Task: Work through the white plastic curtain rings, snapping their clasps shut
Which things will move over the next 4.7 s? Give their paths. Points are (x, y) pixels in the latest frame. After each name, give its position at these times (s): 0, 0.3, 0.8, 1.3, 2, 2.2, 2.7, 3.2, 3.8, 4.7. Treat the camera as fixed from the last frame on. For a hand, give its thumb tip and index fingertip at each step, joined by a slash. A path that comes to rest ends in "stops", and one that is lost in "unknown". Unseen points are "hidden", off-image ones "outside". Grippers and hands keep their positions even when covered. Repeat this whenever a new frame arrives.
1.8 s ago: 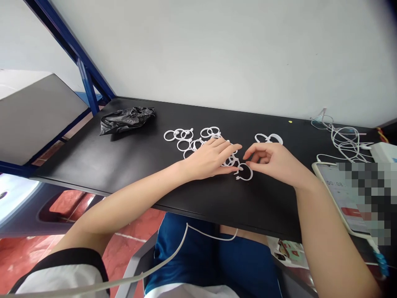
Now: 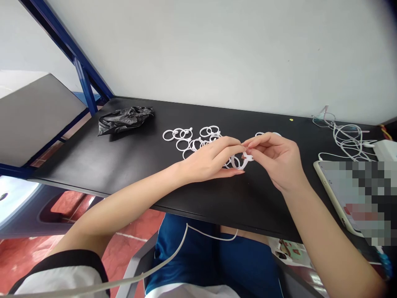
white plastic curtain ring: (239, 161) (239, 160) (239, 159) (239, 159) (240, 161) (240, 162) (239, 163) (239, 163) (233, 147) hidden
white plastic curtain ring: (275, 135) (275, 135) (275, 135) (275, 135) (275, 135) (275, 135) (275, 135) (275, 135) (275, 135) (265, 142)
left hand: (244, 175)/(248, 153) (243, 173)/(248, 153) (243, 171)/(250, 151) (240, 171)/(252, 152) (240, 175)/(254, 153) (240, 176)/(255, 153) (241, 176)/(252, 156) (241, 177)/(250, 157) (234, 160)/(244, 144) (231, 160)/(233, 148)
right hand: (243, 150)/(249, 149) (249, 157)/(249, 146) (246, 164)/(252, 159) (245, 160)/(250, 161) (247, 162)/(248, 168) (246, 163)/(251, 169) (246, 163)/(250, 170) (245, 164)/(250, 171) (247, 153)/(248, 157) (254, 150)/(251, 147)

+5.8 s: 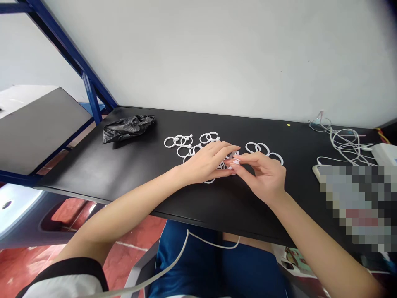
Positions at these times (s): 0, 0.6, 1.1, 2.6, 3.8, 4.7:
white plastic curtain ring: (231, 161) (230, 161) (229, 162) (229, 162) (220, 156) hidden
white plastic curtain ring: (252, 148) (252, 148) (252, 148) (252, 148) (255, 145) (244, 145)
left hand: (237, 172)/(240, 151) (240, 174)/(239, 156) (239, 173)/(235, 157) (240, 174)/(235, 156) (233, 167)/(225, 149) (237, 168)/(234, 150)
right hand: (233, 166)/(233, 160) (235, 165)/(237, 161) (236, 165)/(237, 166) (238, 164)/(237, 165) (254, 150)/(252, 146) (254, 143)/(253, 137)

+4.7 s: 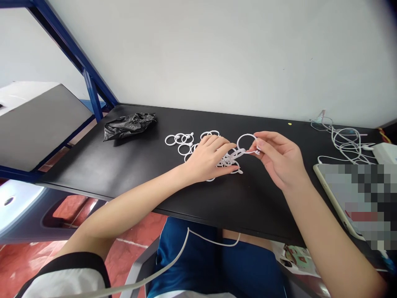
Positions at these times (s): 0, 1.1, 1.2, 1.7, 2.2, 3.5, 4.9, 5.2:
white plastic curtain ring: (236, 155) (220, 145) (221, 143) (240, 151) (241, 159) (230, 153) (231, 147) (231, 147)
white plastic curtain ring: (246, 143) (243, 148) (244, 148) (248, 155) (253, 163) (253, 150) hidden hidden
left hand: (239, 167)/(236, 148) (233, 140)/(234, 155) (230, 138)/(236, 148) (237, 163)/(246, 155) (242, 171)/(244, 162) (236, 161)/(242, 143) (239, 162)/(239, 142) (239, 162)/(237, 142)
right hand: (256, 142)/(255, 136) (245, 147)/(248, 144) (247, 145)/(251, 142) (250, 142)/(245, 143) (245, 146)/(241, 150) (253, 146)/(246, 138) (237, 157)/(236, 158) (238, 157)/(236, 158)

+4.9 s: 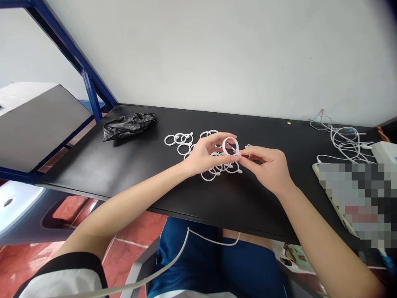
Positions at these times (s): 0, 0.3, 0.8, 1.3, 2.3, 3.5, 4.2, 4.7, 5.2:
white plastic curtain ring: (230, 147) (230, 147) (227, 149) (225, 155) (224, 156) (224, 156) (224, 156) (220, 154) hidden
left hand: (237, 161)/(238, 141) (238, 161)/(236, 142) (234, 159)/(230, 144) (240, 165)/(229, 154) (235, 161)/(226, 156) (235, 162)/(226, 156) (235, 161)/(227, 155) (231, 157)/(226, 151) (230, 160)/(224, 149)
right hand: (236, 157)/(235, 157) (237, 156)/(235, 157) (238, 156)/(238, 152) (238, 160)/(239, 159) (238, 160)/(236, 162) (238, 160)/(236, 162) (238, 159)/(237, 161) (258, 147)/(253, 143) (251, 155)/(247, 150)

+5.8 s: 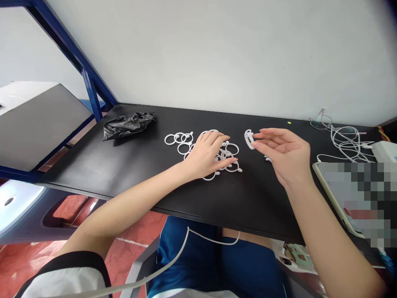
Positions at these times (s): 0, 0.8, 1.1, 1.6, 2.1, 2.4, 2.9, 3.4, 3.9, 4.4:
white plastic curtain ring: (249, 139) (232, 154) (231, 158) (232, 154) (232, 152) stops
left hand: (236, 160)/(231, 141) (238, 163)/(244, 147) (235, 164)/(248, 142) (240, 165)/(244, 145) (240, 163)/(240, 146) (243, 166)/(239, 143) (243, 166)/(237, 144) (241, 164)/(238, 142) stops
right hand: (252, 145)/(261, 133) (238, 160)/(243, 147) (235, 162)/(238, 152) (241, 156)/(246, 153) (242, 157)/(245, 152) (243, 157)/(246, 154) (244, 156)/(247, 156) stops

